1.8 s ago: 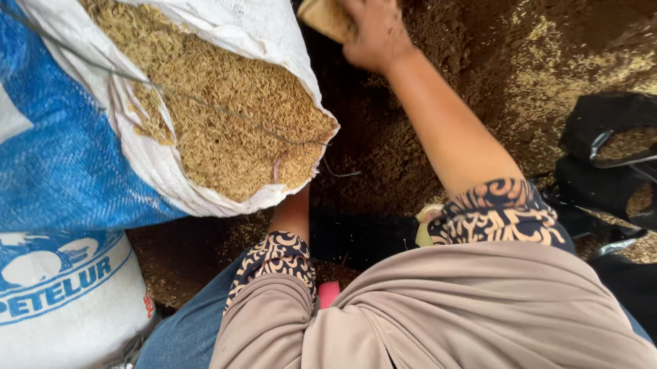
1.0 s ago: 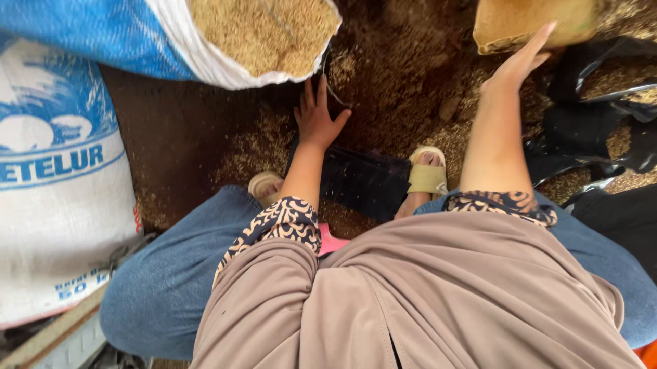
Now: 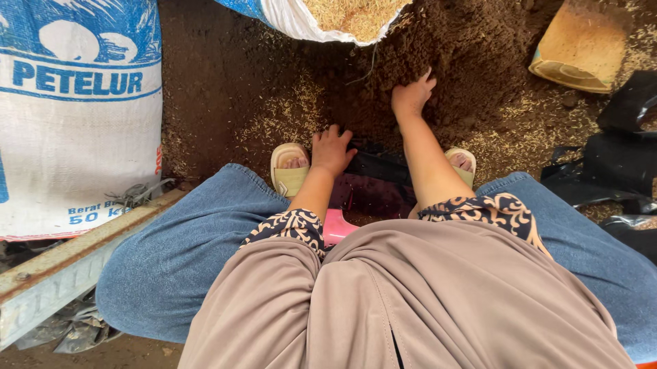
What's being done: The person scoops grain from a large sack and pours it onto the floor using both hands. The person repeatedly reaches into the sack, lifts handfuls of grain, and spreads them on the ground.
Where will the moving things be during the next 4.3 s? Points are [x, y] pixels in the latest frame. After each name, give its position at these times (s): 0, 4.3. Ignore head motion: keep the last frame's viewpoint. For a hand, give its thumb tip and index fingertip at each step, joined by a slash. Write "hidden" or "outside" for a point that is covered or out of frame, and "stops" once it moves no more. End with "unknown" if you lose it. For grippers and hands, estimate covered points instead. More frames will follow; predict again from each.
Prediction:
left hand: [354, 152]/[349, 135] [339, 41]/[322, 38]
right hand: [400, 87]/[430, 72] outside

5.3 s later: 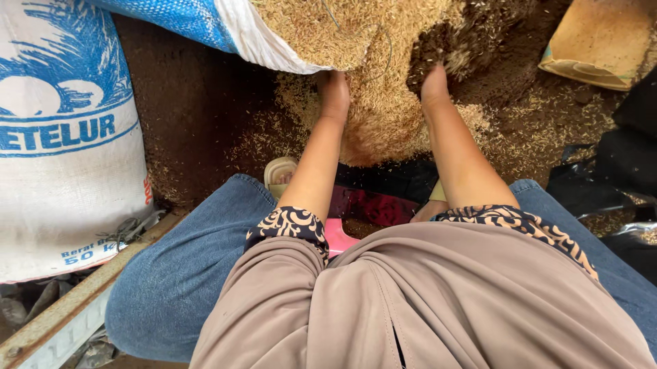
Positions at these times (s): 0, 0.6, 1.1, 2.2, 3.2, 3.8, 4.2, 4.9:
folded black plastic bags: [378, 197] [378, 197] [378, 197] [367, 198] [355, 184] [310, 139] [256, 105] [195, 147]
folded black plastic bags: hidden hidden hidden [384, 175] [418, 94] hidden hidden [222, 158]
heap of golden grain husks: [385, 92] [402, 99] [373, 97] [378, 187] stops
left hand: [335, 59]/[331, 51] [368, 74]/[361, 50] [332, 72]/[325, 55] [343, 170]/[347, 154] [330, 160]/[350, 146] [289, 120]/[299, 109] [227, 110]/[229, 89] [174, 163]/[164, 154]
right hand: [440, 58]/[432, 62] [382, 89]/[395, 49] [392, 58]/[396, 33] [367, 149]/[363, 131] [436, 120]/[439, 90] unknown

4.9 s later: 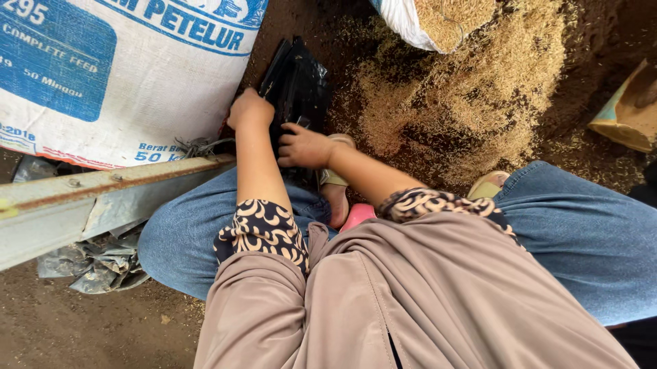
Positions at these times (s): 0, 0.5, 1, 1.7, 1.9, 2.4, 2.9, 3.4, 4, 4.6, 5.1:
folded black plastic bags: [285, 94] [280, 76] stops
heap of golden grain husks: [467, 92] [467, 92] [525, 70] [521, 74] [526, 70] [510, 96] [519, 76] [523, 88] [515, 80] [491, 78] [541, 60]
left hand: [262, 102]/[254, 93] [367, 94]/[369, 94] [396, 79]/[388, 65] [422, 72]/[397, 75] [448, 68]/[433, 71] [412, 90]/[381, 89] [469, 61]/[454, 66] [387, 56]/[368, 49] [412, 48]/[403, 37] [445, 67]/[436, 75] [412, 54]/[411, 50]
right hand: [291, 156]/[287, 155] [370, 129]/[366, 106] [434, 90]/[425, 73] [532, 110]/[523, 121] [547, 93]/[529, 105] [500, 131]/[501, 150] [555, 87]/[534, 94] [559, 122]/[559, 147] [552, 91]/[532, 107] [532, 80]/[519, 99] [528, 35]/[541, 31]

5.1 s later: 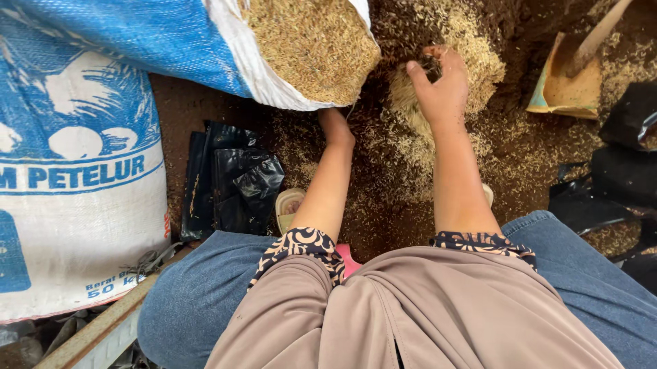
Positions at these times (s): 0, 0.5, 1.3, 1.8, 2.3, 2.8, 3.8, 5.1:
heap of golden grain husks: [436, 77] [430, 60] [430, 60] [413, 82] [420, 81] [412, 104] [404, 107] [401, 114]
left hand: [328, 97]/[327, 90] [300, 77]/[320, 57] [303, 82]/[319, 67] [305, 79]/[324, 64] [307, 80]/[325, 63] [333, 88]/[344, 81] [333, 104]/[328, 94] [338, 115]/[330, 114]
right hand: [412, 61]/[425, 49] [268, 38]/[283, 23] [263, 55]/[255, 27] [338, 92]/[352, 79] [279, 62]/[277, 14] [375, 94]/[372, 75] [459, 91]/[456, 104] [453, 114]/[454, 124]

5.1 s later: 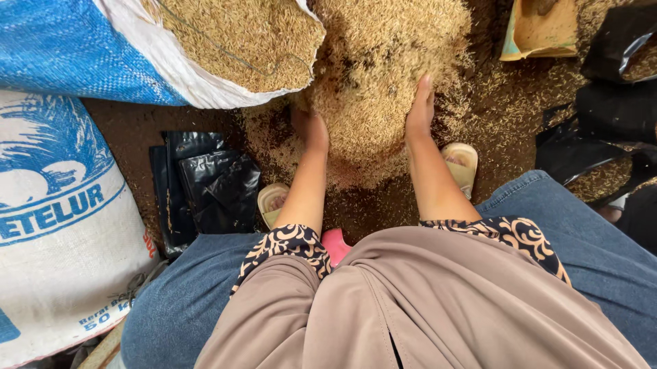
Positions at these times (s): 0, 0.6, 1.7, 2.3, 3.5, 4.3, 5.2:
heap of golden grain husks: [375, 82] [368, 77] [374, 70] [372, 80] [376, 60] [378, 57] [383, 58]
left hand: [306, 97]/[299, 95] [310, 66]/[315, 55] [329, 84]/[330, 79] [338, 142]/[324, 159] [288, 92]/[279, 90] [311, 75]/[306, 76] [292, 63]/[287, 55]
right hand: [427, 73]/[433, 82] [414, 26]/[422, 30] [419, 63]/[426, 69] [386, 141]/[405, 148] [451, 48]/[452, 64] [421, 30]/[437, 42] outside

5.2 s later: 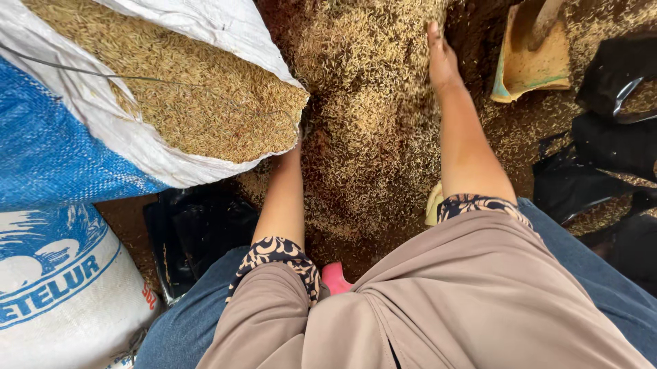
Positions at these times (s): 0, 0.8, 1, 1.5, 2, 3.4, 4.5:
heap of golden grain husks: [370, 92] [365, 84] [362, 92] [367, 105] [363, 75] stops
left hand: [281, 102]/[276, 92] [333, 85]/[307, 71] [336, 86]/[313, 63] [313, 137]/[289, 139] [325, 117]/[315, 104] [259, 133]/[273, 111] [312, 112]/[323, 99]
right hand: [438, 24]/[441, 31] [391, 58]/[428, 53] [387, 67]/[432, 54] [416, 119]/[433, 122] [363, 121]/[349, 94] [217, 103]/[191, 88] [295, 110]/[289, 93]

